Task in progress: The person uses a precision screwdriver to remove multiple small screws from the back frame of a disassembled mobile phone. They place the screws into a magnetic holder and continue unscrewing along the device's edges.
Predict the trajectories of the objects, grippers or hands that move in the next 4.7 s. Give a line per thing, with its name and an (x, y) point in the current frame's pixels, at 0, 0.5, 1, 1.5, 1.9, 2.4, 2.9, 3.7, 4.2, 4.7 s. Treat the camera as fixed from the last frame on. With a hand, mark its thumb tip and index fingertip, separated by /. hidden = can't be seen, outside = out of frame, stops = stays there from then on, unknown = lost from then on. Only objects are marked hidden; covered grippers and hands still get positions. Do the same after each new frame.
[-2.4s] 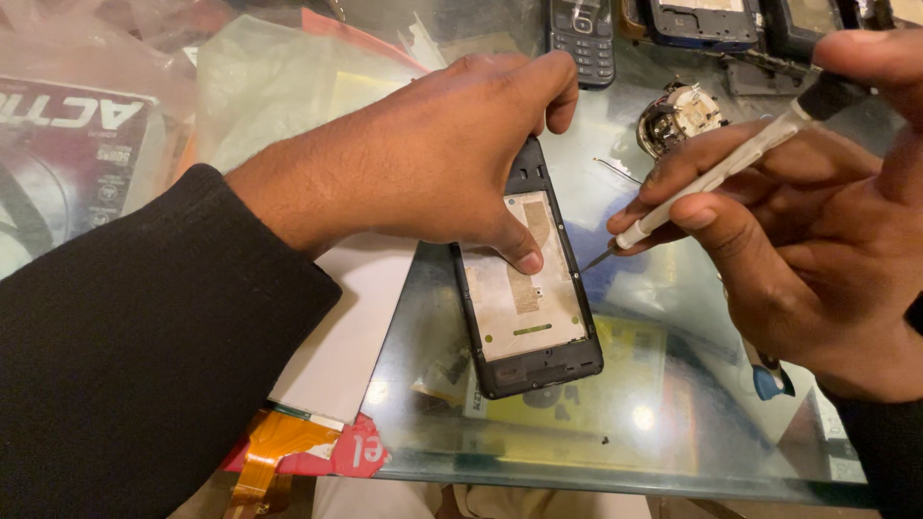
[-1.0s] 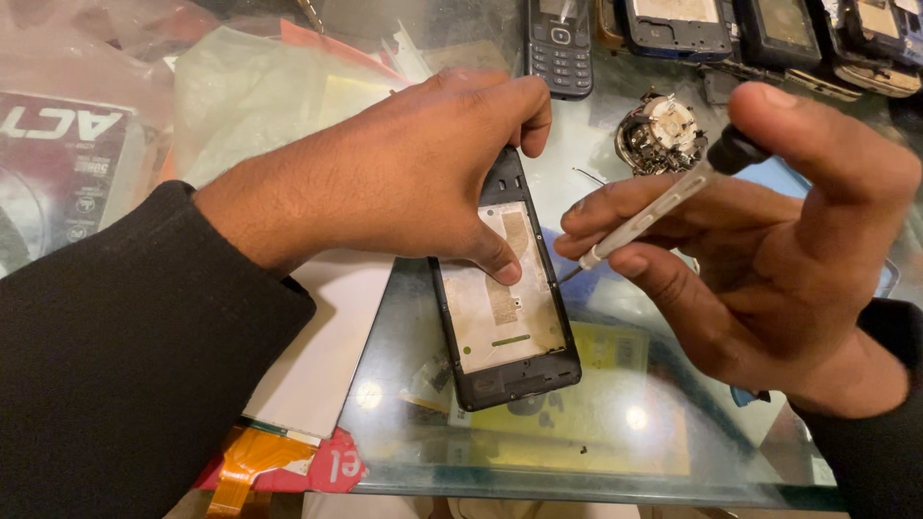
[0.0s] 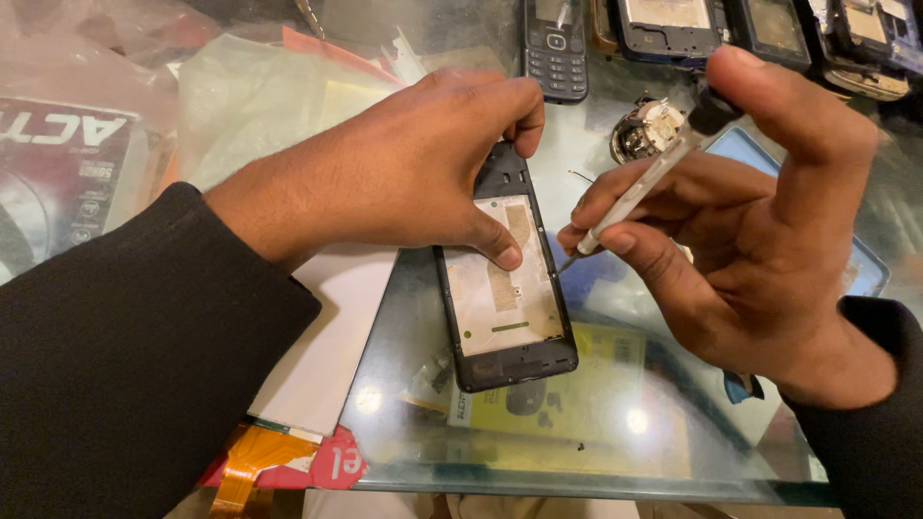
white precision screwdriver with black cap: (646, 182) (664, 169) (674, 167) (672, 170) (674, 171) (677, 173) (684, 170) (681, 173) (671, 177) (668, 189)
left hand: (505, 265)/(509, 148) (507, 255)/(515, 142) (505, 254)/(508, 148) (510, 256)/(517, 164) (511, 256)/(568, 265) (512, 263)/(559, 275) (509, 266)/(542, 281) (511, 266)/(533, 274) (506, 256)/(502, 146) (508, 255)/(508, 112)
right hand: (615, 235)/(731, 79) (605, 224)/(712, 61) (621, 207)/(623, 190) (620, 209)/(619, 193) (621, 214)/(620, 197) (624, 211)/(627, 198) (629, 208)/(638, 206) (619, 220)/(622, 203) (614, 229)/(676, 105) (590, 246)/(725, 80)

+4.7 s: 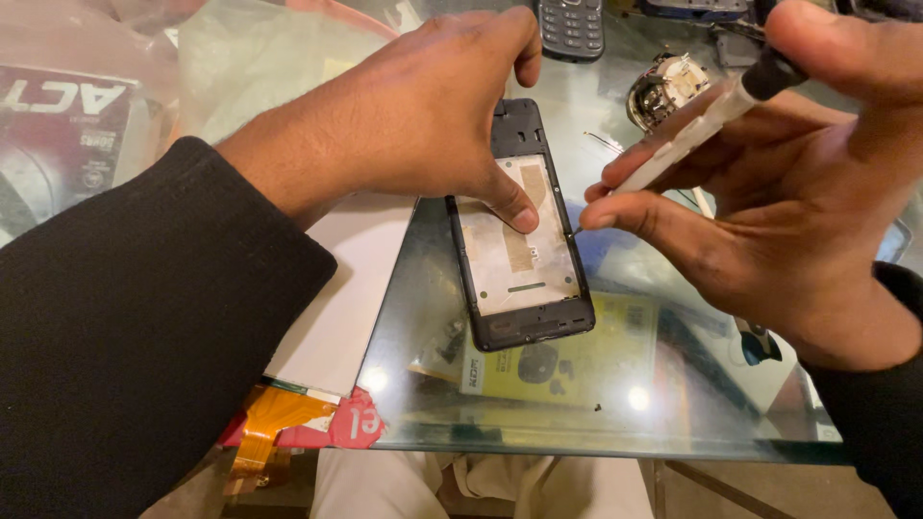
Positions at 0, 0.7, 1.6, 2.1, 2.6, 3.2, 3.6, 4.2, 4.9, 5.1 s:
black smartphone with exposed back frame: (515, 226) (516, 226) (520, 226) (524, 229) (523, 227) (521, 232) (516, 237) (531, 258) (546, 261) (549, 218)
white precision screwdriver with black cap: (688, 140) (667, 145) (679, 148) (662, 146) (703, 158) (829, 57) (835, 50) (815, 51) (799, 58) (815, 63)
left hand: (518, 223)/(518, 74) (517, 225)/(516, 91) (520, 225)/(519, 90) (522, 225)/(522, 89) (527, 227)/(525, 92) (564, 149)/(518, 99) (486, 185)/(508, 109) (529, 88)/(524, 107) (521, 193)/(540, 113) (517, 163)/(512, 94)
right hand: (603, 208)/(756, 11) (598, 223)/(726, 21) (597, 224)/(746, 58) (608, 214)/(736, 56) (628, 186)/(687, 115) (744, 86)/(775, 61) (735, 83)/(767, 61) (725, 88)/(756, 61) (719, 93)/(746, 70) (740, 88)/(749, 79)

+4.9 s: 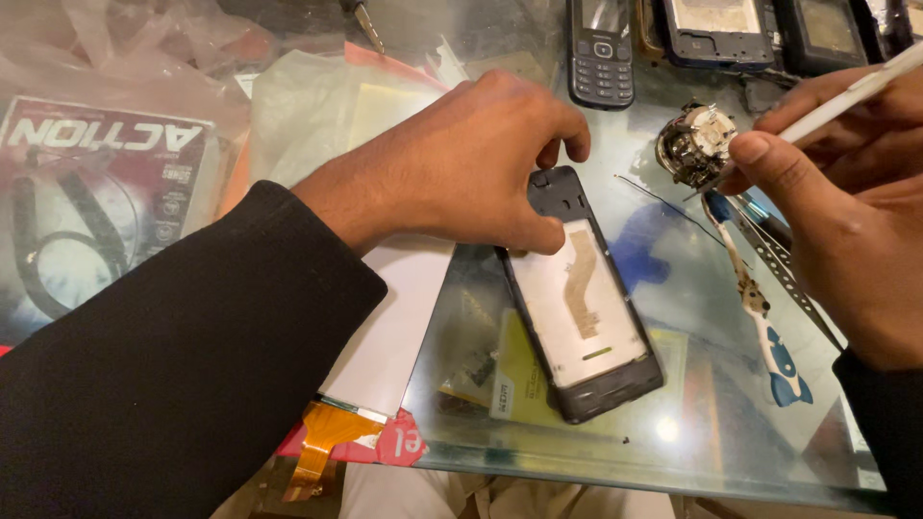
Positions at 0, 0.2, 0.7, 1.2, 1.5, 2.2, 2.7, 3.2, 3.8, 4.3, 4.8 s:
black smartphone with exposed back frame: (573, 293) (576, 252) (574, 223) (616, 219) (619, 233) (618, 233) (613, 232) (606, 205) (622, 204) (622, 212) (603, 228)
white precision screwdriver with black cap: (825, 112) (840, 118) (645, 240) (747, 166) (733, 183) (726, 189) (716, 185) (773, 148) (771, 144) (753, 158) (715, 193)
left hand: (550, 228)/(570, 154) (547, 201)/(544, 135) (534, 176)/(499, 145) (577, 240)/(578, 194) (596, 242)/(597, 206) (604, 250)/(622, 221) (603, 248)/(615, 221) (592, 212)/(594, 191) (611, 195)/(614, 183) (615, 226)/(596, 210) (606, 258)/(608, 240)
right hand: (745, 142)/(772, 120) (766, 139)/(775, 130) (622, 301)/(597, 250) (657, 227)/(671, 183) (642, 251)/(662, 203) (634, 262)/(658, 211) (654, 254)/(657, 213) (660, 235)/(692, 178) (667, 214)/(696, 185) (661, 233)/(686, 202) (624, 256)/(655, 227)

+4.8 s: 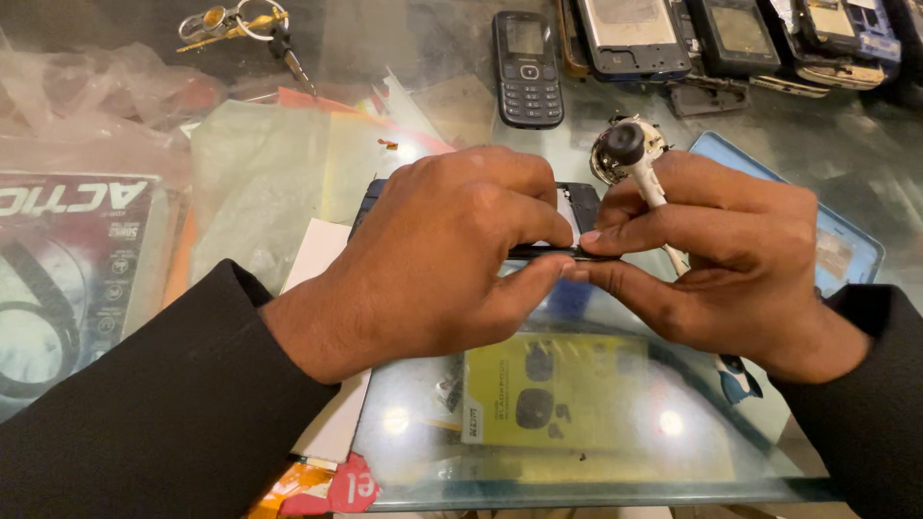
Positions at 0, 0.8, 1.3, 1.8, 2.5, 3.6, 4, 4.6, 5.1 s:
black smartphone with exposed back frame: (555, 238) (552, 240) (557, 222) (555, 216) (548, 203) (481, 191) (480, 198) (478, 198) (505, 233)
white precision screwdriver with black cap: (653, 195) (647, 204) (647, 202) (640, 208) (626, 228) (635, 236) (635, 236) (633, 233) (626, 241)
left hand: (555, 270)/(556, 251) (553, 274)/(553, 256) (551, 272)/(557, 255) (537, 267)/(534, 263) (543, 280)/(532, 270) (534, 285)/(522, 280) (536, 277)/(520, 274) (535, 274)/(523, 273) (530, 280)/(518, 230)
right hand: (577, 264)/(600, 233) (576, 271)/(594, 243) (583, 267)/(592, 238) (584, 272)/(595, 252) (582, 270)/(587, 261) (594, 274)/(585, 265) (590, 274)/(587, 266) (586, 273)/(590, 265) (582, 297)/(579, 283)

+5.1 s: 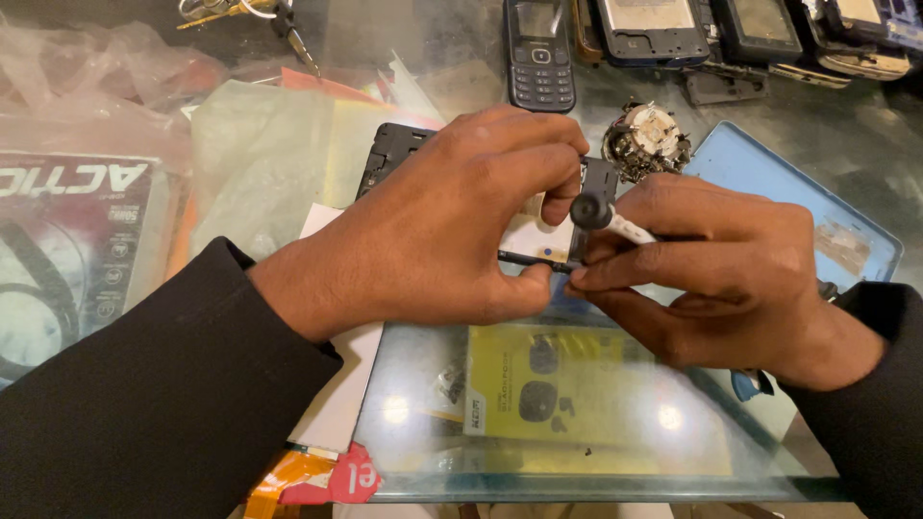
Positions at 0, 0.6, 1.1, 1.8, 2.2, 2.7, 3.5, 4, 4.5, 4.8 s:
black smartphone with exposed back frame: (512, 223) (512, 293) (506, 313) (513, 314) (543, 320) stops
white precision screwdriver with black cap: (635, 234) (793, 100) (736, 110) (732, 108) (665, 88) (652, 119) (654, 127) (635, 165) (639, 148) (637, 171)
left hand: (535, 272)/(525, 220) (502, 364)/(580, 288) (469, 390)/(585, 345) (488, 247)/(497, 171) (496, 255)/(534, 178) (485, 258)/(532, 211) (482, 254)/(531, 204) (484, 258)/(530, 205) (484, 257)/(531, 203) (486, 260)/(535, 211)
right hand: (588, 290)/(586, 275) (718, 153)/(726, 77) (667, 153)/(689, 95) (657, 169)/(803, 12) (614, 160)/(751, 4) (601, 183)/(714, 50) (602, 192)/(716, 57) (606, 215)/(695, 96) (606, 203)/(701, 74) (598, 209)/(688, 104)

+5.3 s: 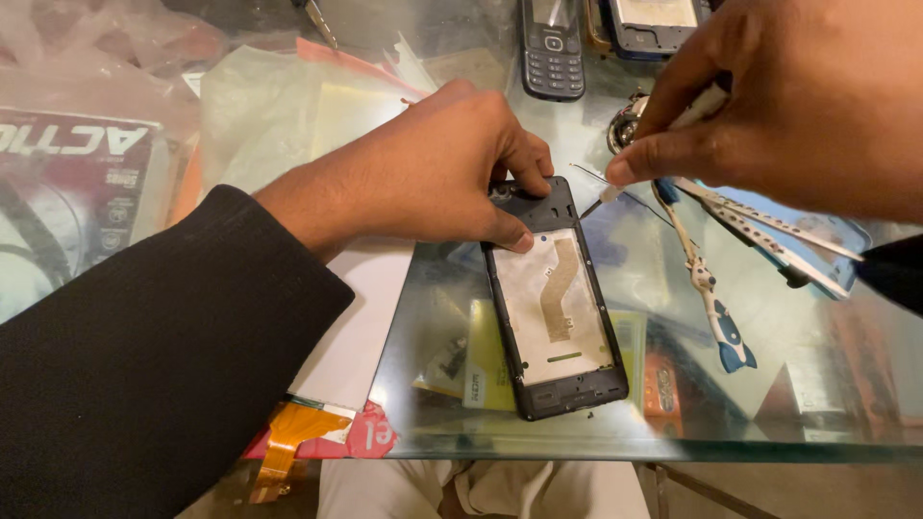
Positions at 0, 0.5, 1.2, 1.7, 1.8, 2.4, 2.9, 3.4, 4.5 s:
white precision screwdriver with black cap: (678, 127) (634, 191) (592, 214) (595, 208) (595, 208) (599, 208) (596, 210) (612, 132) (674, 138)
right hand: (621, 177)/(657, 148) (629, 176)/(694, 198) (687, 208)/(709, 189) (667, 192)/(670, 177) (648, 187)/(664, 166) (615, 187)/(678, 165) (652, 205)/(648, 200) (601, 169)/(614, 100) (638, 187)/(721, 68)

